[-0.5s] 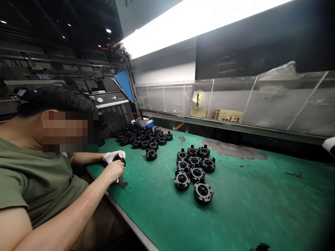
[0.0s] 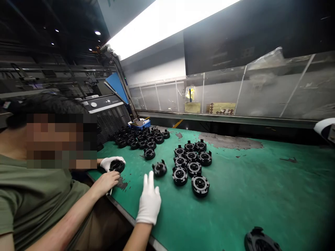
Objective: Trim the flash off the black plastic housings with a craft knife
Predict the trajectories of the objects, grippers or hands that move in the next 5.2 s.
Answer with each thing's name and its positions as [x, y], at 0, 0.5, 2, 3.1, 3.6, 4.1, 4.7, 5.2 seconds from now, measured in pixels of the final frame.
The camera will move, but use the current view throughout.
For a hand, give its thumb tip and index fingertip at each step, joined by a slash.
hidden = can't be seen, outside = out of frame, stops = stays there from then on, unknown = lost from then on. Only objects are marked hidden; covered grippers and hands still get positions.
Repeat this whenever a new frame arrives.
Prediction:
black plastic housing: [160, 168] [161, 154] stops
black plastic housing: [261, 243] [261, 243] [261, 243] [261, 243] [223, 244] outside outside outside
metal craft knife: hidden outside outside outside [271, 220] outside outside outside
left hand: [156, 178]/[152, 170] outside/[258, 217] outside/[227, 219] [223, 247]/[210, 207] outside/[217, 214] outside/[220, 218] outside/[220, 221] outside/[221, 221]

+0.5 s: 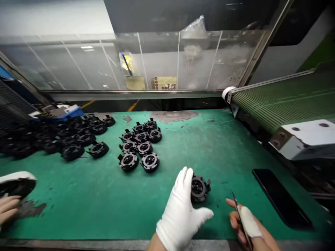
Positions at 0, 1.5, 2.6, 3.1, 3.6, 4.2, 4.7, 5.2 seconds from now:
black plastic housing: [198, 189] [198, 189] [198, 189] [170, 204] [171, 210] [175, 209] stops
metal craft knife: [239, 211] [222, 212] [205, 200] [199, 168] [195, 204] [185, 206] stops
left hand: [203, 211]/[190, 171] [184, 227]/[169, 186] [167, 210]/[156, 183] [172, 211]/[162, 186] [167, 222]/[165, 187] [179, 216]/[166, 189] [179, 214]/[166, 189] [180, 213]/[167, 189]
right hand: [243, 213]/[227, 204] [240, 227]/[221, 211] [217, 209]/[204, 201] [211, 178]/[200, 170] [207, 212]/[194, 201] [201, 214]/[187, 205] [204, 215]/[187, 206] [209, 220]/[188, 203]

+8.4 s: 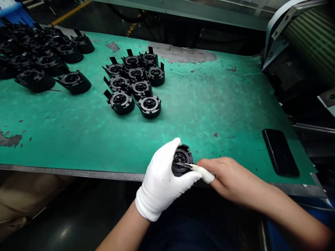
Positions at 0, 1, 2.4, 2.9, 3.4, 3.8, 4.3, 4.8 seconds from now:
black plastic housing: [182, 160] [182, 160] [181, 160] [183, 160] [185, 166] [192, 163] stops
metal craft knife: [188, 166] [197, 158] hidden [195, 166] [197, 147] [207, 162] [205, 168] [204, 171]
left hand: [198, 172]/[180, 141] [200, 177]/[182, 143] [200, 175]/[183, 142] [199, 174]/[182, 143] [199, 185]/[179, 156] [203, 180]/[180, 145] [205, 177]/[188, 146] [207, 179]/[189, 149]
right hand: [209, 174]/[201, 179] [217, 166]/[201, 163] unknown

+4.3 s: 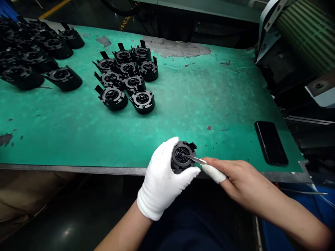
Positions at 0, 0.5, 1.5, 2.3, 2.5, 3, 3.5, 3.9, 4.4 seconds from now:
black plastic housing: [183, 156] [183, 157] [176, 153] [175, 154] [177, 153] stops
metal craft knife: [197, 160] [196, 163] [193, 153] [191, 159] [189, 164] [188, 154] stops
left hand: [196, 169]/[179, 140] [197, 170]/[180, 142] [187, 168]/[165, 135] [190, 164]/[170, 139] [191, 165]/[170, 139] [189, 165]/[172, 141] stops
right hand: [216, 172]/[198, 163] [216, 177]/[199, 163] [210, 164]/[196, 153] [208, 170]/[194, 160] [203, 176]/[187, 165] [202, 161]/[192, 152] [203, 161]/[194, 150] [203, 161]/[193, 150] [204, 159]/[193, 148]

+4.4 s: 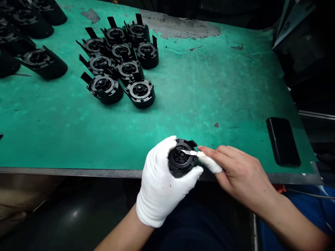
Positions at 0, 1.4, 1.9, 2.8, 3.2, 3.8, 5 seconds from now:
black plastic housing: [182, 158] [183, 161] [177, 160] [181, 171] [180, 169] [181, 169] [183, 163]
metal craft knife: [194, 153] [209, 157] [197, 164] [200, 172] [195, 177] [193, 172] [200, 164]
left hand: [196, 168]/[177, 143] [201, 173]/[181, 148] [188, 176]/[186, 142] [199, 185]/[178, 151] [196, 184]/[177, 150] [198, 187]/[177, 151] [199, 179]/[181, 139]
right hand: [211, 161]/[199, 148] [223, 171]/[210, 159] [220, 167]/[201, 161] [222, 185]/[204, 175] [216, 192]/[194, 179] [215, 187]/[195, 173] [221, 169]/[204, 161]

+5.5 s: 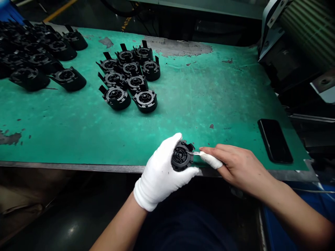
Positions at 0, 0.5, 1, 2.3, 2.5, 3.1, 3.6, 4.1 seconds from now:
black plastic housing: [182, 156] [185, 156] [187, 156] [180, 155] [180, 156] [178, 156] [177, 156] [174, 159]
metal craft knife: [197, 153] [195, 152] [194, 148] [192, 164] [190, 162] [198, 158] [182, 178] [164, 198]
left hand: [197, 170]/[180, 137] [199, 166]/[182, 137] [202, 163]/[181, 139] [190, 171]/[179, 134] [190, 171]/[179, 135] [191, 169]/[172, 137] [188, 166]/[168, 139] [192, 171]/[161, 140]
right hand: [213, 158]/[200, 151] [208, 159]/[198, 151] [209, 156]/[199, 147] [213, 171]/[193, 165] [213, 171]/[192, 163] [207, 174]/[199, 173] [183, 191]/[184, 202] [164, 216]/[164, 227]

